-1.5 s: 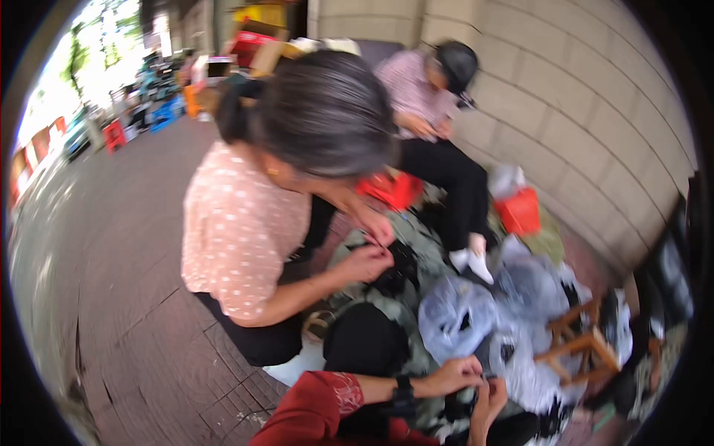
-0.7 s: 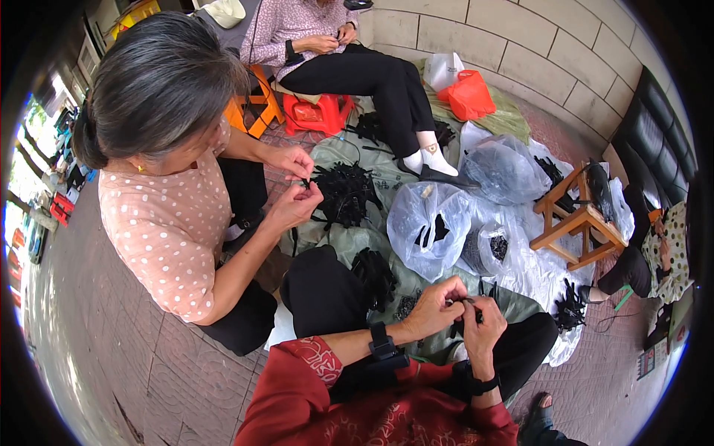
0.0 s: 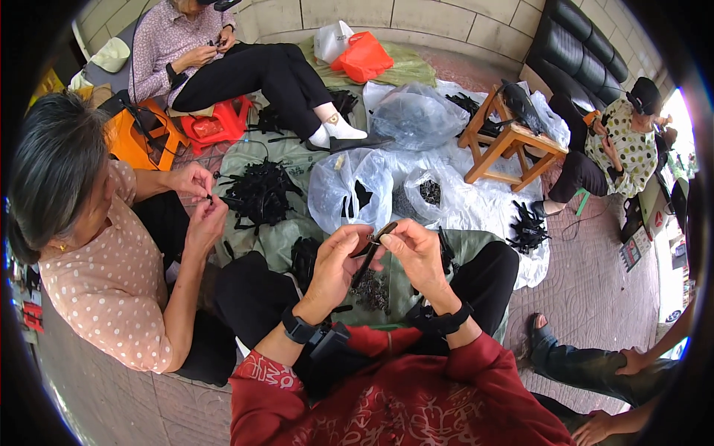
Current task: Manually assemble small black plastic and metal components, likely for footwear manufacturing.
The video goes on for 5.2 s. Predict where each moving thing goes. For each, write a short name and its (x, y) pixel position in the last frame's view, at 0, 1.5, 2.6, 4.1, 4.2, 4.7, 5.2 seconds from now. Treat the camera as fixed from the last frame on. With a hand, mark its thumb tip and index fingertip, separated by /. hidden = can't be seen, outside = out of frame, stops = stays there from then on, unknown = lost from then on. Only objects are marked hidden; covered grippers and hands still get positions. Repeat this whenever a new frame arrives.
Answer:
black strap with metal buckle: (373, 245) (389, 267) (390, 265) (390, 261) (391, 261) (392, 259) (397, 266)
left hand: (360, 241)/(370, 227) (380, 272)/(384, 262) (382, 275)/(389, 255) (385, 275)/(381, 254) (385, 272)/(381, 257) (383, 264)/(383, 260) (386, 271)/(388, 264)
right hand: (386, 238)/(386, 240) (402, 259)/(397, 261) (396, 267)/(399, 262) (400, 265)/(402, 258) (400, 264)/(402, 259) (398, 272)/(396, 247) (395, 280)/(394, 259)

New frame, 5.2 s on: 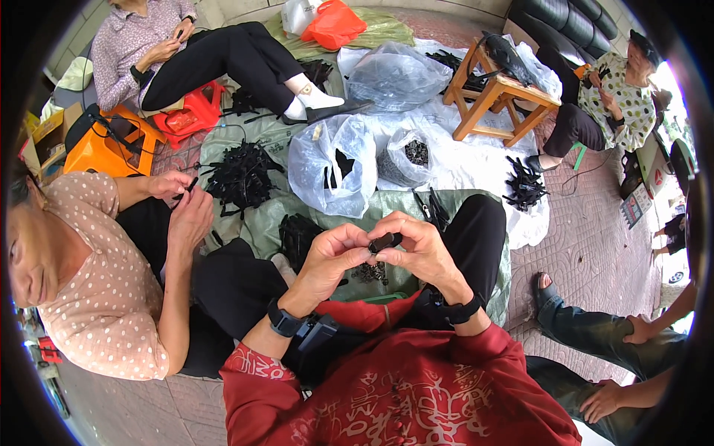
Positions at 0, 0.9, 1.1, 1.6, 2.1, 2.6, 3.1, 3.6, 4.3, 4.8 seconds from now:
black strap with metal buckle: (378, 244) (369, 254) (376, 259) (391, 253) (389, 253) (386, 261) (385, 260) (384, 265) (390, 265) (394, 267)
left hand: (367, 251)/(368, 243) (358, 254)/(361, 261) (362, 263)/(364, 267) (382, 258)/(386, 250) (379, 252)/(377, 253) (375, 262)/(374, 266) (374, 264)/(373, 265) (370, 265)/(374, 267) (375, 277)/(380, 270) (375, 282)/(382, 272)
right hand: (378, 261)/(373, 238) (374, 264)/(370, 250) (378, 273)/(376, 261) (391, 264)/(389, 248) (390, 262)/(389, 246) (390, 271)/(386, 256) (385, 266)/(385, 252) (386, 276)/(388, 258) (394, 274)/(396, 254) (397, 278)/(399, 258)

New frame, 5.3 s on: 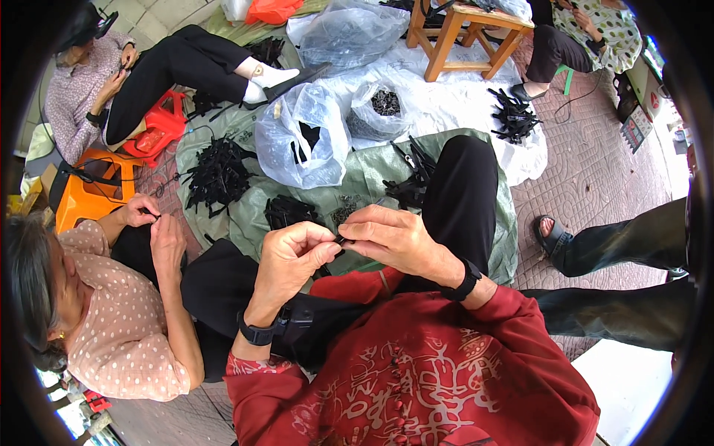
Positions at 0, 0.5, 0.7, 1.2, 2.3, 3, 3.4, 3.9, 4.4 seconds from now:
left hand: (335, 246)/(333, 243) (328, 247)/(328, 242) (332, 246)/(332, 242) (331, 240)/(331, 237) (338, 249)/(335, 243) (337, 251)/(337, 251) (336, 245)/(334, 248) (339, 241)/(343, 237) (339, 240)/(347, 233)

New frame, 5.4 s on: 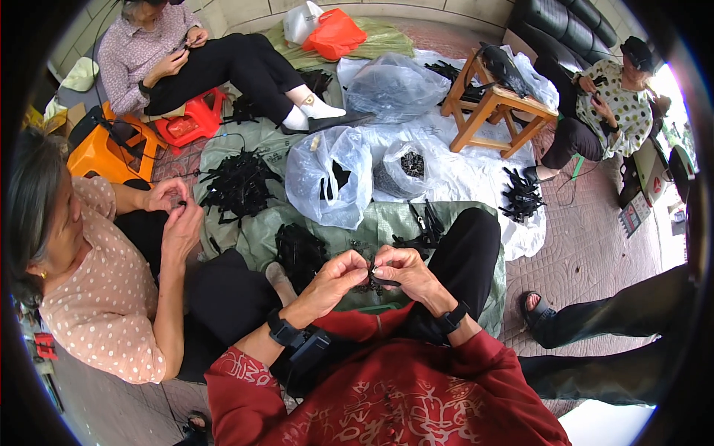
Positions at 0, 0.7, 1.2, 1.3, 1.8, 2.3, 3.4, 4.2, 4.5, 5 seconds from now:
black strap with metal buckle: (374, 274) (376, 262) (367, 262) (366, 262) (366, 258) (363, 256) (370, 269) (372, 273) (383, 284) (375, 271)
left hand: (367, 273)/(367, 273) (371, 275)/(368, 272) (363, 267)/(376, 258) (363, 267)/(374, 257) (368, 269)/(373, 259) (366, 267)/(369, 256) (368, 282)/(370, 277) (373, 288)/(378, 283) (378, 293)/(387, 287) (369, 278)/(366, 280)
right hand: (378, 271)/(375, 269) (387, 260)/(382, 258) (385, 254)/(378, 256) (386, 252)/(376, 257) (390, 245)/(387, 255) (383, 251)/(381, 256) (384, 273)/(378, 269) (379, 292)/(378, 276) (388, 280)/(377, 271) (381, 268)/(381, 267)

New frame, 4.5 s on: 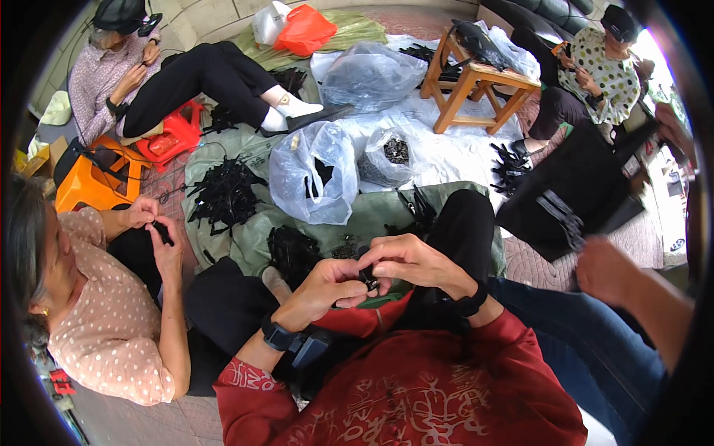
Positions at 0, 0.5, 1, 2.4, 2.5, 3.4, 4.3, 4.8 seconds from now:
black strap with metal buckle: (369, 279) (361, 266) (355, 258) (348, 260) (346, 261) (345, 258) (349, 271) (355, 274)
left hand: (365, 288)/(374, 281) (356, 274)/(354, 276) (344, 263)/(353, 264) (342, 265)/(341, 270) (342, 265)/(341, 269) (346, 262)/(349, 264) (342, 258)/(351, 262) (350, 267)/(360, 270)
right hand: (372, 275)/(360, 267) (367, 262)/(366, 261) (364, 244)/(365, 246) (356, 251)/(360, 255) (357, 250)/(359, 255) (347, 258)/(354, 261) (351, 254)/(358, 259) (355, 263)/(361, 264)

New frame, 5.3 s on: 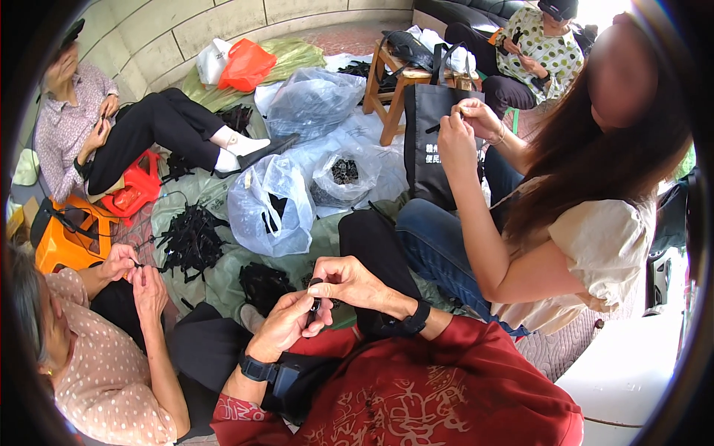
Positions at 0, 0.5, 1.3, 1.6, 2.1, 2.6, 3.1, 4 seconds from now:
black strap with metal buckle: (315, 302) (317, 300) (309, 291) (319, 283) (316, 285) (305, 289) (312, 281) (366, 221)
left hand: (309, 294)/(325, 305) (314, 297)/(328, 304) (306, 288)/(313, 293) (314, 293)/(323, 275) (312, 292)/(320, 286) (306, 293)/(312, 291) (311, 292)/(308, 287) (315, 306)/(315, 296)
right hand: (312, 289)/(319, 291) (314, 287)/(319, 294) (308, 283)/(319, 285) (323, 264)/(330, 271) (317, 271)/(326, 276) (308, 292)/(316, 287) (317, 286)/(318, 289) (372, 211)/(374, 214)

